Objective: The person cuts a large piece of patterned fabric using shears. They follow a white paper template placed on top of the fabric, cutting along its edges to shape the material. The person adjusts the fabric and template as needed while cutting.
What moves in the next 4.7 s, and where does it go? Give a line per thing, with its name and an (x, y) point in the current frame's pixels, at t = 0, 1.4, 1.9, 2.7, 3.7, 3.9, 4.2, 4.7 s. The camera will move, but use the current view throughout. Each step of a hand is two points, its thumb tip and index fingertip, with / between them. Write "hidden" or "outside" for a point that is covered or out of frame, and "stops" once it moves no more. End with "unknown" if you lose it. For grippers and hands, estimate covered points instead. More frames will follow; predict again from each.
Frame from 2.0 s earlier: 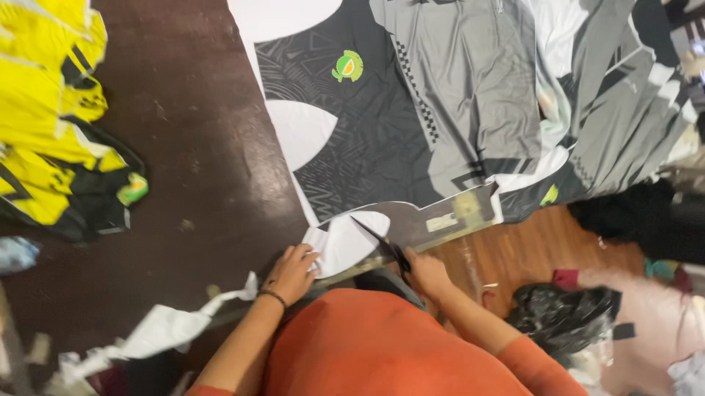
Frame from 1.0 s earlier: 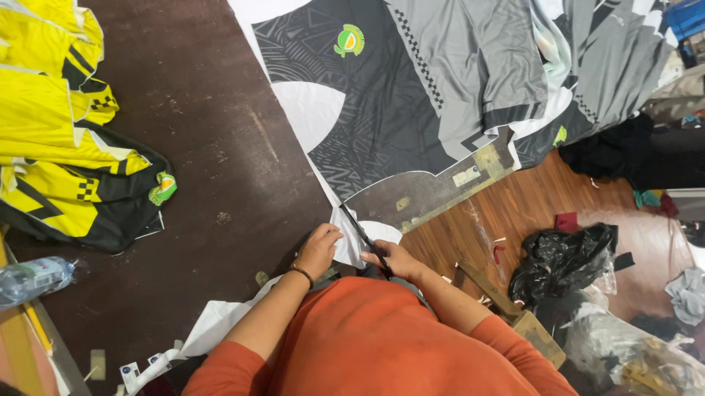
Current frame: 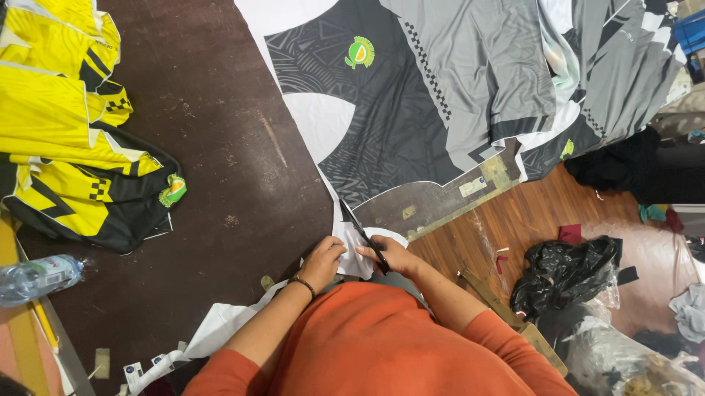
black shears: (365, 235) (354, 215) (370, 188) (383, 278) (350, 260) (352, 260) (357, 258) (364, 251)
grey and black jersey fabric panel: (413, 88) (412, 81) (420, 74) (432, 118) (421, 105) stops
white oval fabric offcut: (361, 249) (337, 247) (314, 252) (328, 249) stops
white pointed neckline offcut: (319, 122) (319, 122) (319, 122) (355, 185) (364, 184) stops
left hand: (337, 262)/(346, 253) (315, 247)/(321, 246) (256, 264)/(277, 252) (343, 236)/(356, 214) (351, 230)/(367, 216) stops
right hand: (357, 251)/(370, 257) (351, 235)/(367, 235) (377, 211)/(387, 198) (376, 307)/(373, 298) (337, 261)/(338, 277) (337, 264)/(339, 281) (344, 258)/(341, 274) (350, 255)/(352, 273)

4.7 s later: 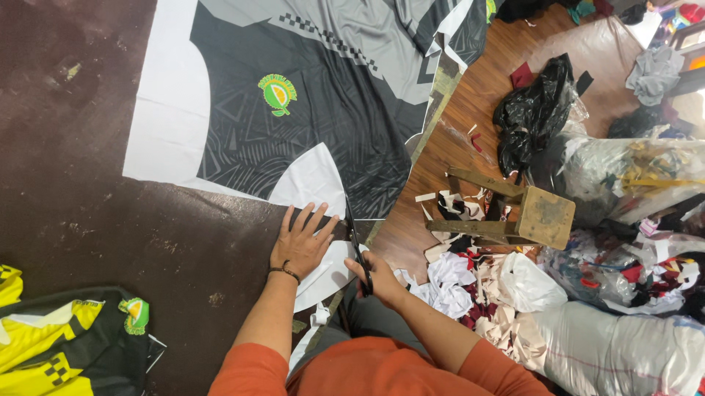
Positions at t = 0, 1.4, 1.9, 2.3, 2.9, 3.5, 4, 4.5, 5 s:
black shears: (356, 245) (359, 209) (358, 203) (355, 200) (357, 194) (365, 128) (360, 118) (353, 124) (348, 124)
grey and black jersey fabric panel: (325, 64) (326, 39) (325, 41) (325, 36) (328, 35) (311, 8) (309, 22) (309, 33) (303, 36)
white pointed neckline offcut: (313, 183) (307, 181) (305, 180) (307, 179) (305, 181) (297, 179) (297, 182) (297, 188) (295, 189)
left hand: (333, 236)/(338, 216) (328, 231)/(322, 208) (274, 198)/(232, 173) (312, 212)/(299, 180) (327, 216)/(313, 194) (350, 191)/(328, 183) stops
right hand: (345, 259)/(357, 271) (348, 225)/(363, 234) (348, 220)/(361, 228) (343, 213)/(359, 223) (347, 210)/(364, 218) (384, 140)/(390, 134) (380, 130)/(386, 117) (373, 135)/(379, 117) (369, 136)/(375, 119)

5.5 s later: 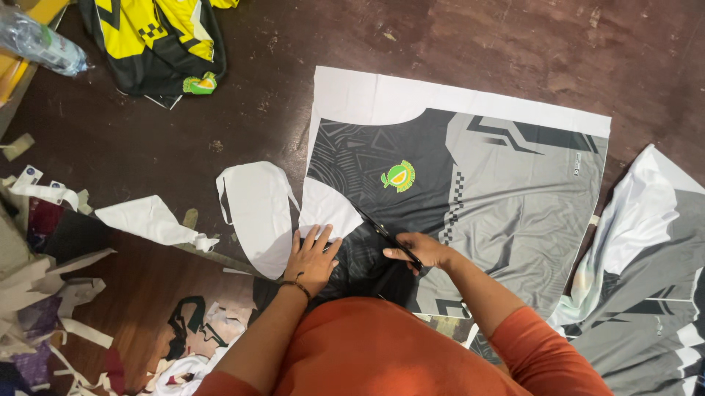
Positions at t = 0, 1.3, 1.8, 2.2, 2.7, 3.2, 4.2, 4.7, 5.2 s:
black shears: (390, 239) (371, 208) (363, 199) (351, 194) (323, 233) (288, 218) (293, 212) (292, 196) (297, 184)
grey and black jersey fabric panel: (455, 196) (450, 197) (451, 198) (446, 196) (445, 199) (437, 201) (438, 191) (438, 185) (439, 181)
white oval fabric offcut: (259, 216) (259, 216) (259, 216) (259, 216) (135, 169) stops
white pointed neckline offcut: (327, 210) (324, 210) (323, 210) (320, 211) (162, 167) stops
left hand: (335, 261)/(339, 240) (333, 261)/(336, 240) (332, 262)/(335, 240) (325, 263)/(327, 241) (232, 187)/(228, 175) (299, 167)/(295, 156) (299, 166)/(293, 149) stops
right hand: (384, 255)/(401, 258) (370, 228)/(391, 223) (361, 219)/(382, 212) (350, 216)/(370, 208) (313, 248)/(320, 260) (274, 219)/(279, 238) (271, 218)/(280, 237) (271, 197)/(280, 219) (277, 185)/(285, 206)

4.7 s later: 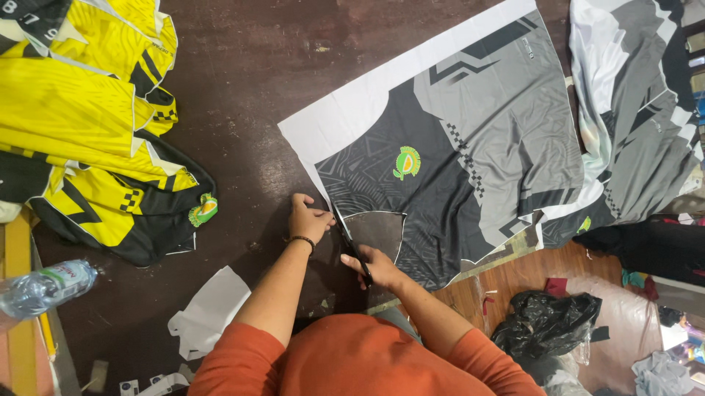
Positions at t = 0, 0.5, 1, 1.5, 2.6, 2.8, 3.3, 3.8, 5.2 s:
black shears: (351, 244) (345, 231) (340, 219) (393, 238) (451, 14) (488, 65) (454, 212) (458, 302) (421, 295)
grey and black jersey fabric panel: (457, 152) (454, 147) (452, 145) (463, 142) (372, 32) (384, 52) (437, 74) (437, 126) (438, 127)
left hand: (329, 216)/(312, 203) (328, 218)/(312, 204) (327, 220)/(312, 206) (337, 159)/(336, 149) (368, 195)/(351, 168) (376, 209)/(362, 181) (389, 255)/(391, 228) (390, 295)/(397, 270) (395, 287)/(403, 271)
right hand: (338, 258)/(354, 268) (333, 244)/(348, 255) (326, 231)/(342, 242) (380, 235)/(384, 233) (445, 32)/(464, 22) (480, 85)/(503, 69) (451, 224)/(455, 209) (452, 324)/(460, 326) (417, 315)/(424, 320)

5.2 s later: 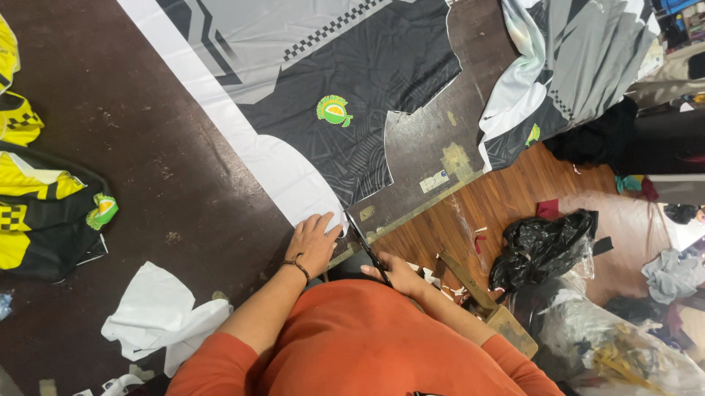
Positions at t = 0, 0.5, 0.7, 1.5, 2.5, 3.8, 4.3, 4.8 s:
black shears: (367, 249) (365, 246) (361, 240) (350, 217) (342, 199) (330, 182) (327, 170) (319, 158)
grey and black jersey fabric panel: (331, 66) (327, 63) (329, 63) (324, 58) (322, 46) (321, 41) stops
left hand: (334, 246)/(339, 229) (331, 250)/(337, 230) (332, 250)/(337, 230) (334, 253)/(331, 237) (311, 234)/(308, 210) (310, 238)/(307, 216) stops
right hand: (364, 269)/(377, 272) (351, 261)/(365, 265) (352, 256)/(366, 261) (343, 233)/(358, 239) (339, 215)/(355, 219) (331, 199)/(350, 200) (327, 188)/(344, 186) (321, 177)/(339, 172)

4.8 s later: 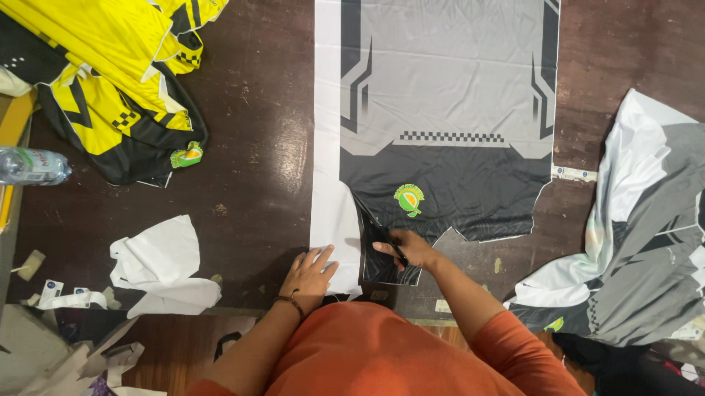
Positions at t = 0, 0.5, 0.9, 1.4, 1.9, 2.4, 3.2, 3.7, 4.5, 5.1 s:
black shears: (381, 231) (388, 216) (389, 204) (347, 228) (342, 224) (343, 200) (343, 172) (343, 153) (340, 117) (341, 97)
grey and black jersey fabric panel: (444, 141) (444, 137) (445, 137) (444, 130) (441, 126) (439, 123) (438, 117) (438, 114) (436, 112) (433, 109)
left hand: (326, 285)/(334, 266) (326, 284)/(332, 267) (326, 273)/(330, 257) (322, 206)/(329, 175) (322, 205)/(328, 173) (319, 205)/(326, 172) (320, 202)/(325, 171) (319, 201)/(324, 168) stops
right hand: (373, 248)/(388, 252) (383, 236)/(402, 235) (389, 229)/(407, 222) (338, 240)/(342, 253) (327, 230)/(336, 247) (327, 211)/(336, 229) (328, 177)/(335, 196) (327, 158)/(337, 177) (326, 117)/(335, 137) (325, 83)/(334, 107)

